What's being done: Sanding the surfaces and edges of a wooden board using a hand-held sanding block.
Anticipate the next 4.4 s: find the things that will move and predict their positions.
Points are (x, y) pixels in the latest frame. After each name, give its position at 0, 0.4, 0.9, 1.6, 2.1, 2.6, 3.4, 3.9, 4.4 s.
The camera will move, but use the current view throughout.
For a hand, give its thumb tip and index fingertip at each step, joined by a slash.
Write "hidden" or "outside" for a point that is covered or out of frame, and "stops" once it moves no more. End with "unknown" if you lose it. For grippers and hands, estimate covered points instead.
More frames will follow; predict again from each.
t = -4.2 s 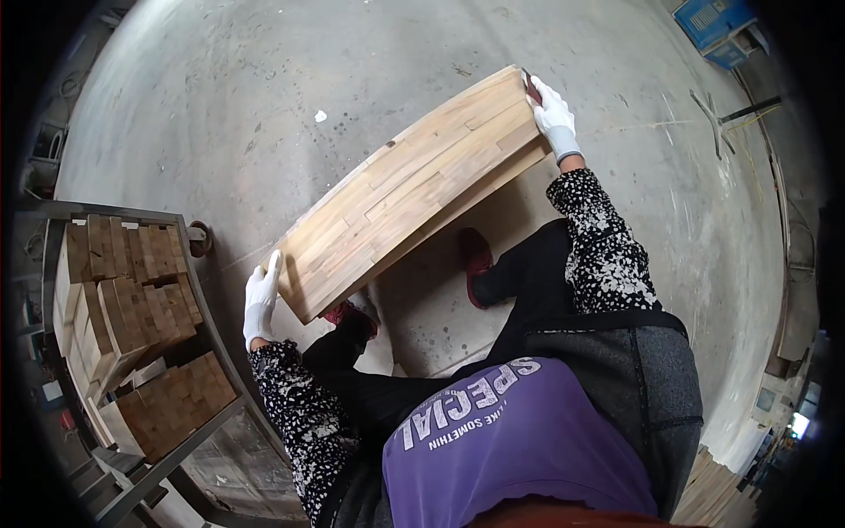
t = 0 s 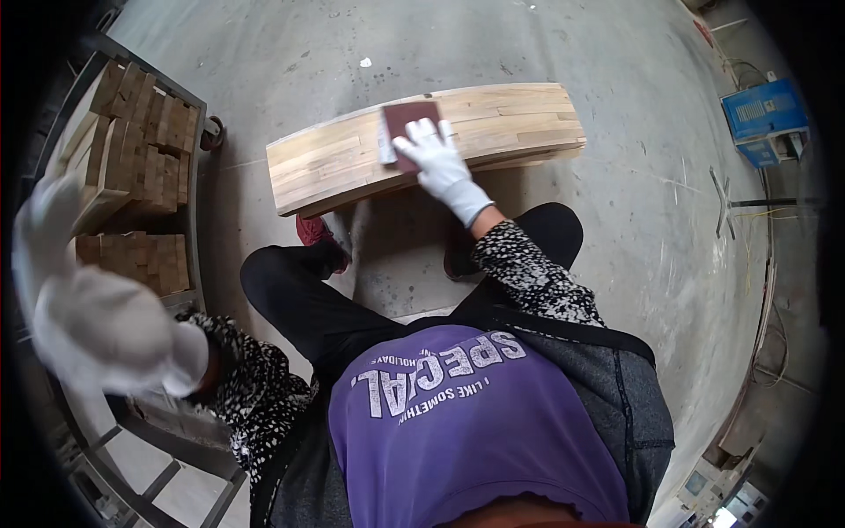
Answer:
folded maroon sandpaper: (411, 133) (398, 143) (529, 116) (553, 101) (385, 115) (483, 73) (417, 120) (414, 138) (415, 149)
right hand: (426, 166)/(404, 141) (402, 175)/(385, 147) (508, 140)/(503, 112) (529, 117)/(525, 94) (401, 150)/(378, 123) (518, 84)/(502, 71) (491, 87)/(447, 85) (471, 90)/(434, 96) (475, 92)/(412, 102)

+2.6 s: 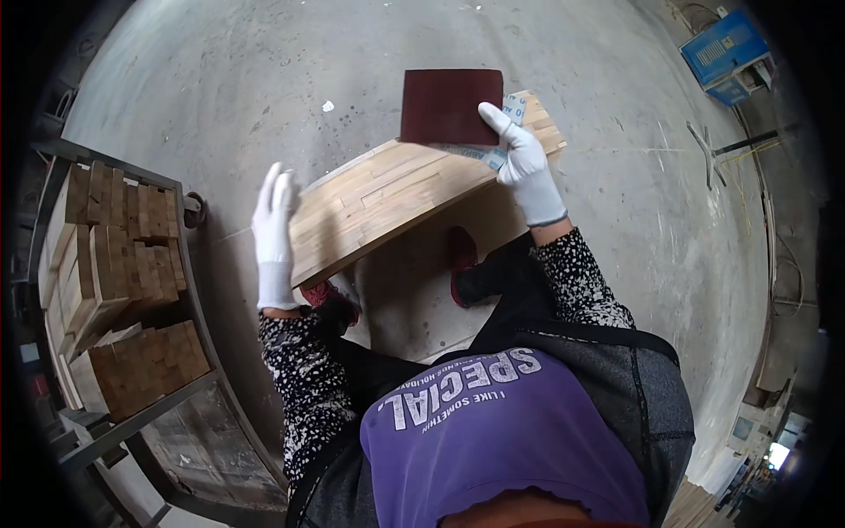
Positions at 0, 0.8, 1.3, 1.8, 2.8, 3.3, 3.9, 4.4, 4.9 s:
folded maroon sandpaper: (453, 108) (397, 176) (399, 196) (404, 209) (397, 192) (389, 201) (353, 220) (500, 139) (304, 216)
left hand: (275, 179)/(278, 168) (345, 186)/(356, 175) (350, 196)/(344, 164) (370, 205)/(372, 190) (363, 200)/(372, 192) (342, 189)/(348, 178) (194, 225)/(196, 206) (186, 232)/(193, 209) (185, 227)/(193, 208)
right hand: (492, 112)/(472, 100) (466, 127)/(420, 134) (446, 133)/(409, 145) (451, 139)/(389, 159) (414, 177)/(400, 163) (401, 190)/(388, 179) (366, 249)/(342, 223) (470, 164)/(473, 134) (322, 245)/(298, 225)

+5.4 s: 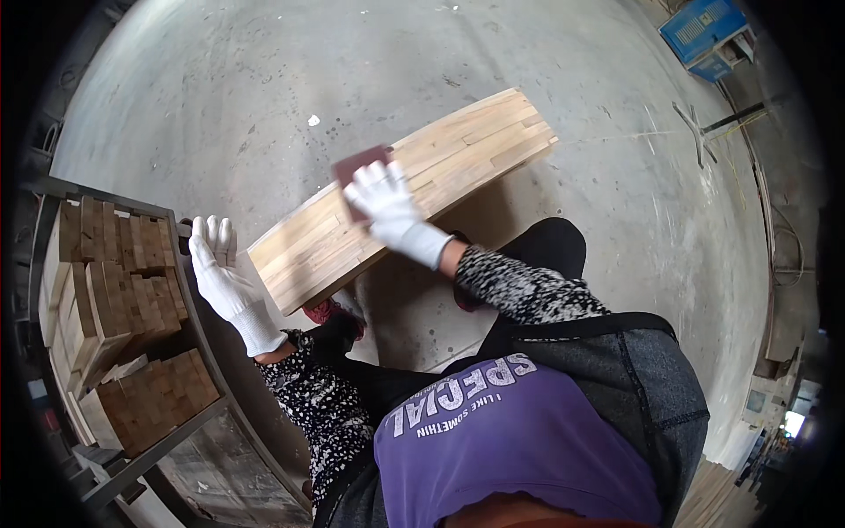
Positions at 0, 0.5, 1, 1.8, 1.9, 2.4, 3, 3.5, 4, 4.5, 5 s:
folded maroon sandpaper: (367, 181) (526, 101) (312, 279) (353, 242) (441, 165) (356, 251) (527, 134) (369, 239) (387, 222) (520, 126) (312, 251)
left hand: (190, 242)/(198, 222) (191, 239)/(199, 219) (203, 222)/(209, 204) (192, 234)/(199, 218) (191, 236)/(198, 220) (196, 233)/(201, 215) (199, 241)/(197, 227) (209, 228)/(205, 218) (203, 239)/(198, 228) (198, 246)/(193, 236) (196, 247)/(192, 236)
right hand: (373, 214)/(358, 187) (496, 117)/(496, 100) (339, 301)/(311, 286) (377, 269)/(348, 252) (441, 197)/(429, 173) (369, 281)/(345, 255) (508, 153)/(512, 128) (392, 263)/(361, 240) (396, 252)/(378, 227) (493, 146)/(500, 130) (343, 272)/(310, 255)

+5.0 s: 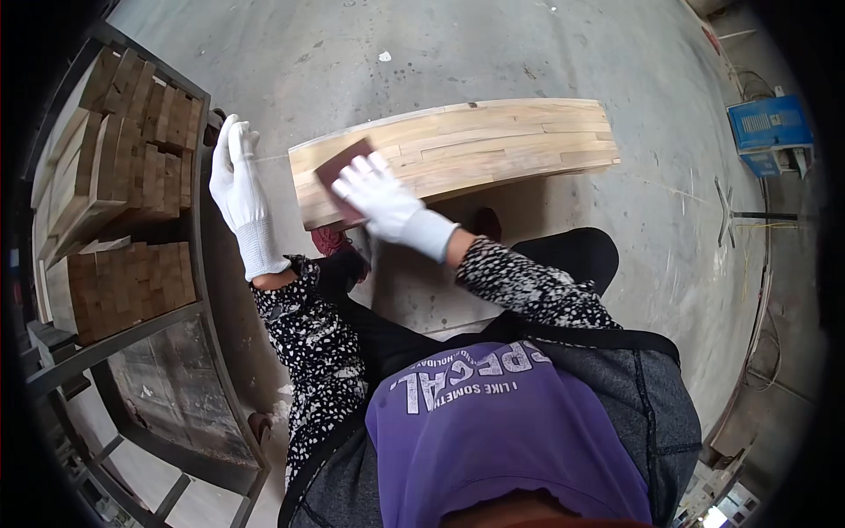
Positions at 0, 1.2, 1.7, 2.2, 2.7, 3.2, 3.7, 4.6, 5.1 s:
curved wooden board: (452, 150) (452, 150) (452, 150) (452, 150) (452, 150) (452, 150) (457, 149) (470, 154) (467, 145)
folded maroon sandpaper: (351, 178) (567, 103) (446, 138) (356, 184) (600, 144) (473, 151) (626, 145) (633, 136) (643, 102)
left hand: (235, 127)/(232, 117) (238, 126)/(236, 118) (232, 128)/(230, 120) (238, 124)/(234, 114) (232, 129)/(226, 121) (258, 138)/(252, 136) (300, 171)/(289, 179) (280, 190)/(299, 196) (242, 162)/(272, 166)
right hand: (375, 212)/(348, 182) (543, 115)/(549, 91) (451, 173)/(433, 144) (373, 216)/(353, 184) (570, 148)/(582, 134) (477, 188)/(465, 155) (620, 147)/(619, 154) (638, 135)/(640, 140) (639, 114)/(651, 99)

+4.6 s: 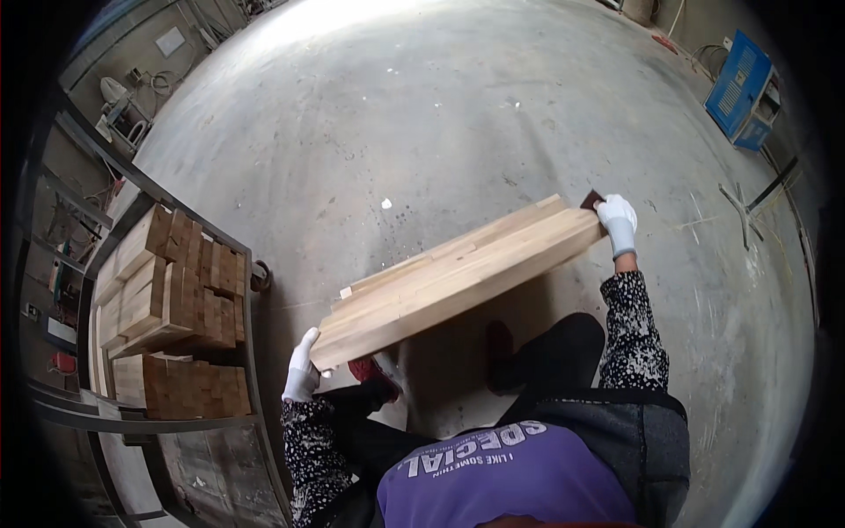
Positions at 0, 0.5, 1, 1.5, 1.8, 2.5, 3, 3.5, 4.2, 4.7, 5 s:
curved wooden board: (459, 279) (452, 273) (452, 260) (451, 259) (445, 264) (450, 271) (458, 263) (447, 266) (442, 280) (442, 280) (434, 274)
folded maroon sandpaper: (594, 205) (587, 170) (537, 200) (373, 287) (499, 216) (511, 220) (382, 287) (525, 213) (445, 303) (459, 343) (496, 224)
left hand: (313, 328)/(329, 333) (282, 308)/(307, 311) (291, 293)/(315, 293) (289, 291)/(321, 288) (293, 289)/(326, 293) (281, 291)/(308, 299) (272, 295)/(289, 294) (271, 306)/(274, 298) (408, 308)/(412, 295) (433, 337)/(429, 313) (283, 298)/(274, 288)
right hand: (596, 201)/(603, 204) (588, 182)/(591, 163) (543, 222)/(533, 195) (404, 307)/(372, 285) (505, 243)/(489, 214) (516, 245)/(500, 222) (397, 315)/(375, 294) (527, 234)/(518, 213) (496, 302)/(525, 224) (453, 333)/(437, 310) (507, 242)/(489, 214)

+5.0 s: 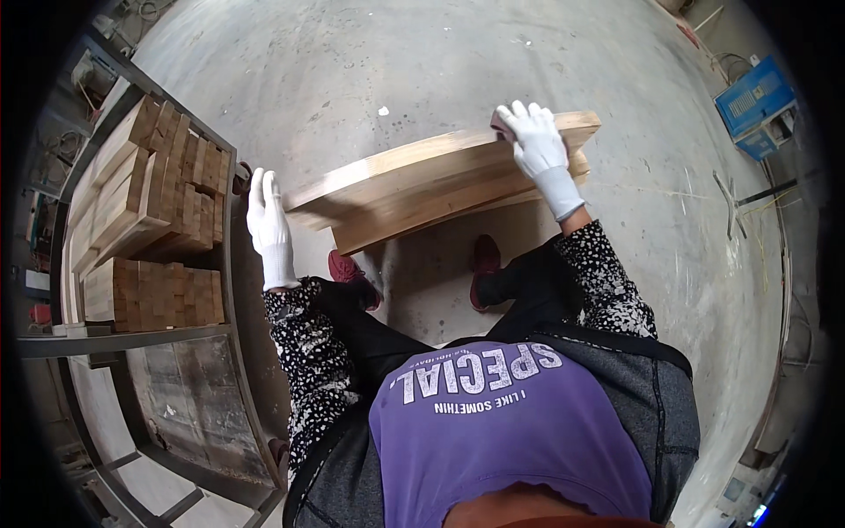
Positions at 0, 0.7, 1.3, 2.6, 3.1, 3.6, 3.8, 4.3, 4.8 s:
curved wooden board: (438, 164) (432, 169) (439, 161) (457, 166) (452, 167) stops
folded maroon sandpaper: (507, 125) (426, 163) (361, 188) (438, 171) (575, 143) (452, 159) (587, 139) (350, 193) (572, 142)
left hand: (275, 177)/(264, 170) (261, 195)/(288, 193) (261, 195)/(288, 193) (277, 188)/(276, 187) (282, 187)/(283, 185) (286, 186)/(285, 185) (287, 184)/(284, 183) (279, 189)/(283, 186) (279, 189)/(279, 186)
right hand: (515, 145)/(501, 114) (408, 188)/(388, 162) (351, 213)/(330, 192) (421, 196)/(416, 163) (542, 141)/(546, 126) (431, 184)/(425, 160) (562, 137)/(564, 123) (332, 221)/(319, 195) (540, 133)/(548, 122)

